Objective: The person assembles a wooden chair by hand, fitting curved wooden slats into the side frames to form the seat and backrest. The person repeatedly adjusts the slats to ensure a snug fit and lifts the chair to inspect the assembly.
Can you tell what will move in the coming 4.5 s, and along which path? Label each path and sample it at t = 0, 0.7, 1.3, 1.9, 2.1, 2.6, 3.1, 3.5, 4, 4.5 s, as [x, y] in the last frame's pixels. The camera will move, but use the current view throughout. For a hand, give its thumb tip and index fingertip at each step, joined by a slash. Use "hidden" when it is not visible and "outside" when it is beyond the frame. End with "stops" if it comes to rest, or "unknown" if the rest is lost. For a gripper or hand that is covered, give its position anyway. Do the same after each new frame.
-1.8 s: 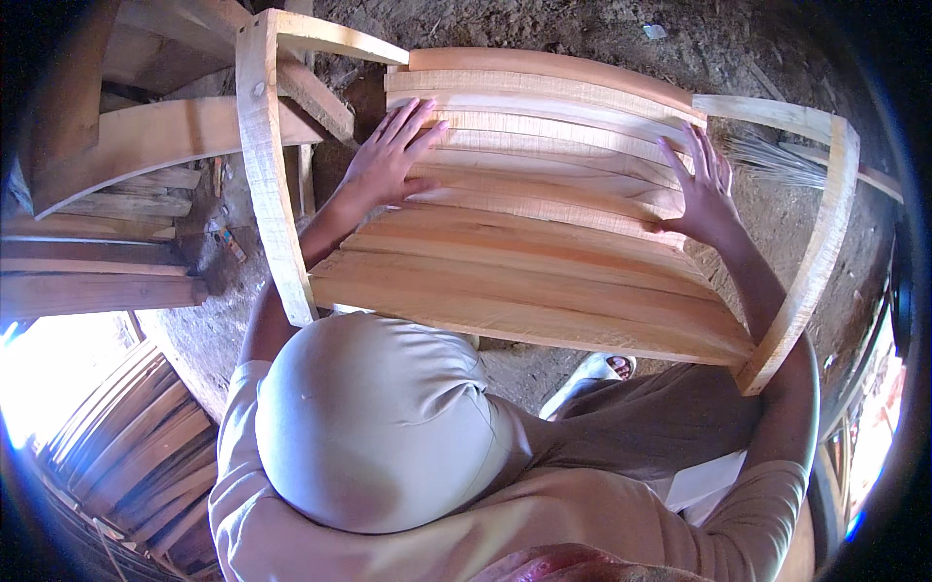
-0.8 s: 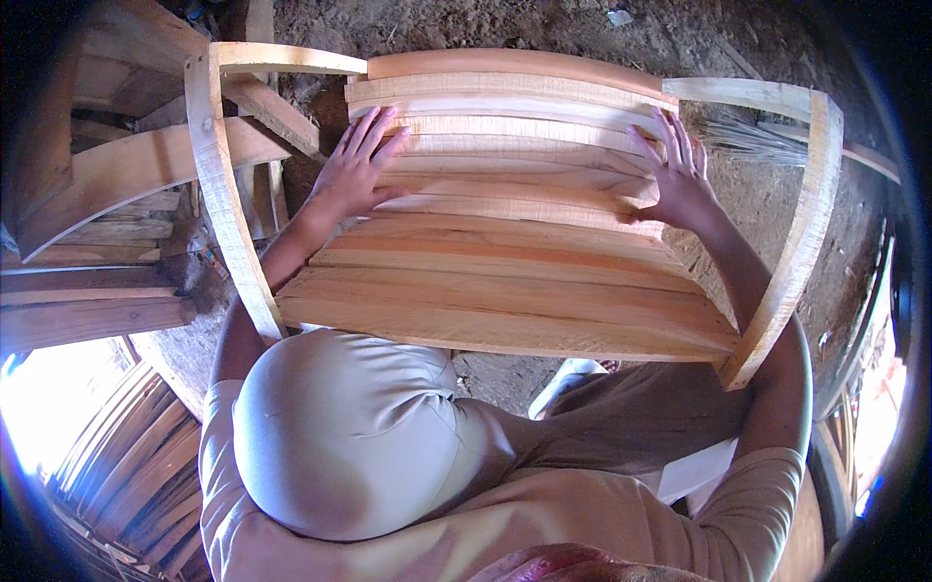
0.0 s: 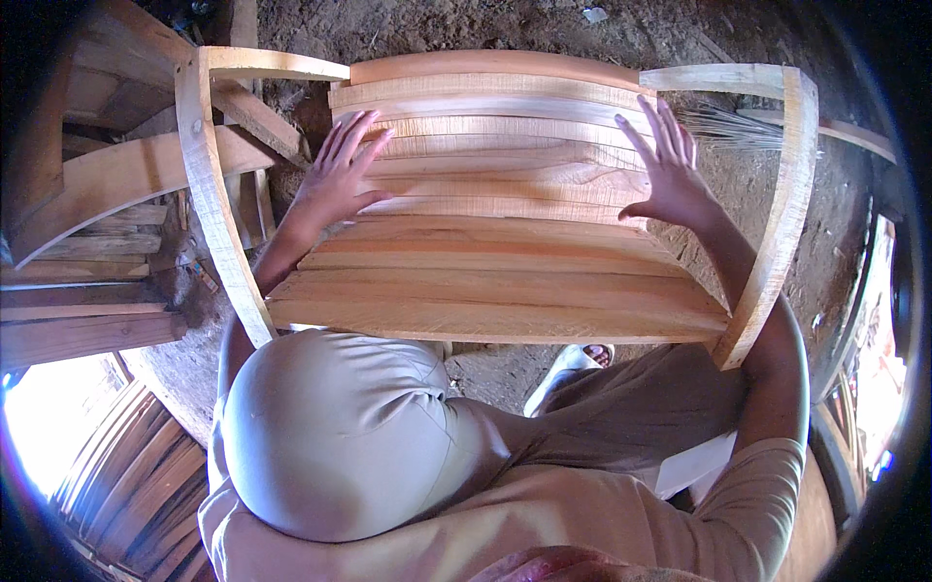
left hand: [391, 193]/[389, 129] [294, 212]/[249, 108] [281, 198]/[228, 112] [276, 188]/[223, 119] [277, 182]/[224, 118] [320, 155]/[288, 119] [340, 167]/[338, 156] [332, 173]/[324, 147] [344, 179]/[306, 127] [340, 181]/[325, 143]
right hand: [628, 211]/[622, 118] [714, 235]/[746, 121] [724, 232]/[760, 123] [728, 234]/[767, 125] [731, 237]/[771, 127] [694, 212]/[730, 115] [637, 187]/[662, 114] [633, 182]/[655, 109] [630, 179]/[658, 104] [626, 180]/[652, 110]

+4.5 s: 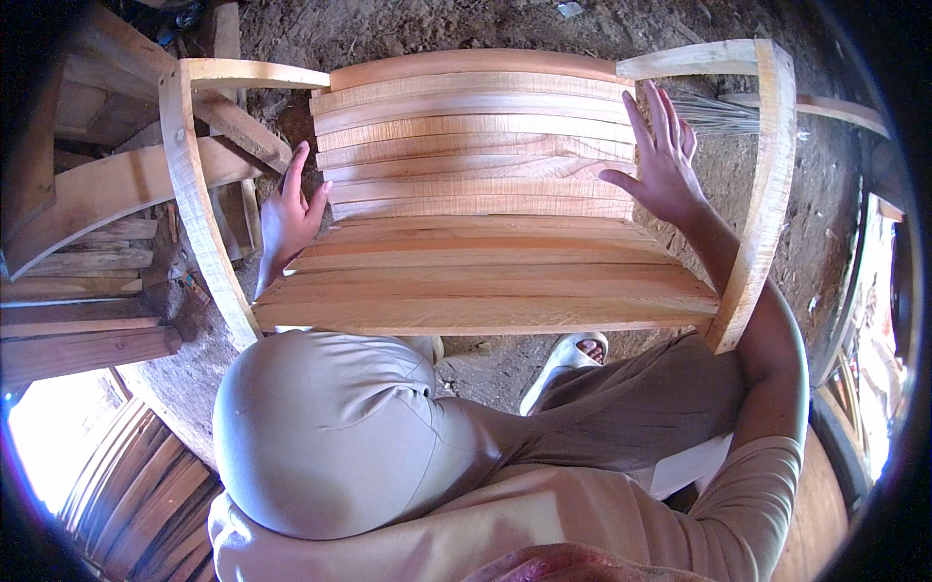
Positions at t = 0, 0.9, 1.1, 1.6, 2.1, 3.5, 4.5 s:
left hand: [324, 189]/[307, 152] [314, 182]/[312, 181] [317, 180]/[313, 173] [320, 183]/[295, 146] [312, 185]/[296, 145] [307, 177]/[287, 146] [337, 185]/[317, 172]

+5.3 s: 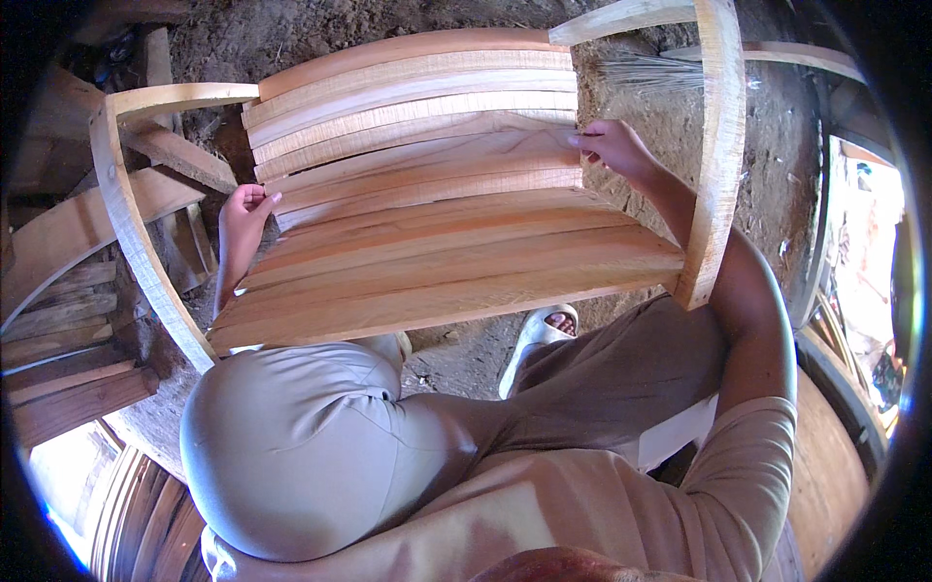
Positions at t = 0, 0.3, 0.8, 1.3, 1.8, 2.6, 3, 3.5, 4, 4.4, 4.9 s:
tan curved wooden slat: [408, 70] [408, 70] [408, 70] [408, 70] [408, 81] [425, 190] [425, 192] [425, 192] hidden hidden hidden
pale curved wooden slat: [419, 131] [419, 131] [419, 131] [419, 131] [419, 131] [419, 131] [419, 131] [419, 131] [416, 136] [415, 135] [423, 194]
dark-grained curved wooden slat: [424, 154] [427, 153] [427, 148] [421, 145] [417, 153] [417, 153] [419, 151] [420, 166] [424, 193] [424, 193] hidden
left hand: [277, 194]/[267, 194] [282, 197]/[269, 201] [280, 198]/[270, 207] [277, 190]/[257, 185] [255, 135]/[250, 119] [270, 233]/[272, 226] [265, 205]/[264, 190] [263, 211]/[262, 202] [261, 190]/[262, 182] [257, 183]/[263, 175] [266, 231]/[269, 230]
right hand: [572, 139]/[586, 151] [573, 141]/[591, 161] [566, 143]/[585, 155] [578, 117]/[590, 125] [570, 95]/[566, 62] [599, 168]/[591, 174] [594, 135]/[591, 142] [589, 138]/[596, 152] [585, 131]/[579, 130] [588, 127]/[581, 128] [591, 169]/[601, 180]

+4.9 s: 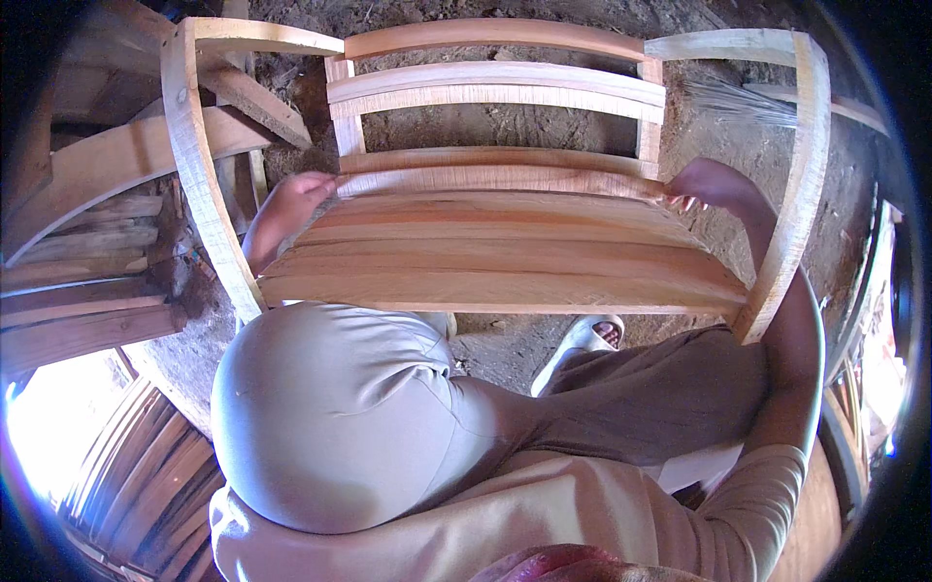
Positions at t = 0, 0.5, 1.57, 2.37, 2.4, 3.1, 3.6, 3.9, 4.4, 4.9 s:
whitish curved wooden slat: [498, 74] [498, 74] [498, 74] [498, 74] [498, 74] [503, 153] [514, 180] hidden hidden hidden
saw-marked curved wooden slat: [498, 95] [498, 95] [501, 95] [506, 184] [506, 184] [506, 184] hidden hidden hidden hidden
pinkish curved wooden slat: [498, 156] [505, 155] [501, 179] hidden hidden hidden hidden hidden hidden hidden
left hand: [333, 186]/[335, 185] [346, 152]/[350, 156] [337, 122]/[340, 117] [311, 160]/[324, 147] [314, 142]/[326, 128] [312, 184]/[324, 156] [344, 153]/[362, 134] [409, 177]/[425, 154] [413, 199]/[418, 170] [408, 189]/[414, 157]
right hand: [668, 189]/[675, 202] [665, 169]/[664, 181] [671, 141]/[660, 129] [681, 171]/[684, 167] [683, 160]/[683, 153] [692, 154]/[685, 168] [658, 164]/[658, 156] [617, 196]/[598, 169] [612, 203]/[599, 178] [612, 214]/[611, 177]

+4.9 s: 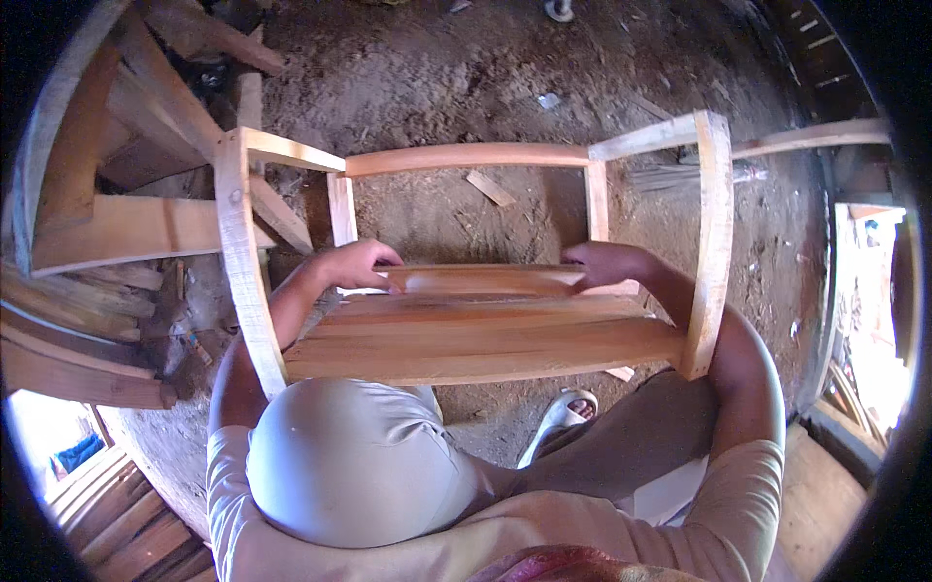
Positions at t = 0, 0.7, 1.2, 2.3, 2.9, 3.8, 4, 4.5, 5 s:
wooden chair frame: [481, 338] [481, 338] [507, 327] [478, 319] [464, 109] [459, 97] stops
bundle of curved wooden slats: [481, 278] [589, 251] [696, 257] [689, 273] stops
left hand: [396, 297]/[399, 268] [276, 214]/[287, 205] [191, 200]/[239, 194] [223, 137]/[241, 161] [226, 56]/[258, 55] [245, 96]/[268, 99] [243, 97]/[264, 100] stops
right hand: [571, 301]/[567, 270] [690, 315]/[695, 291] [685, 334]/[701, 340] [736, 94]/[715, 109] [712, 79]/[696, 65] [663, 60]/[655, 70] stops

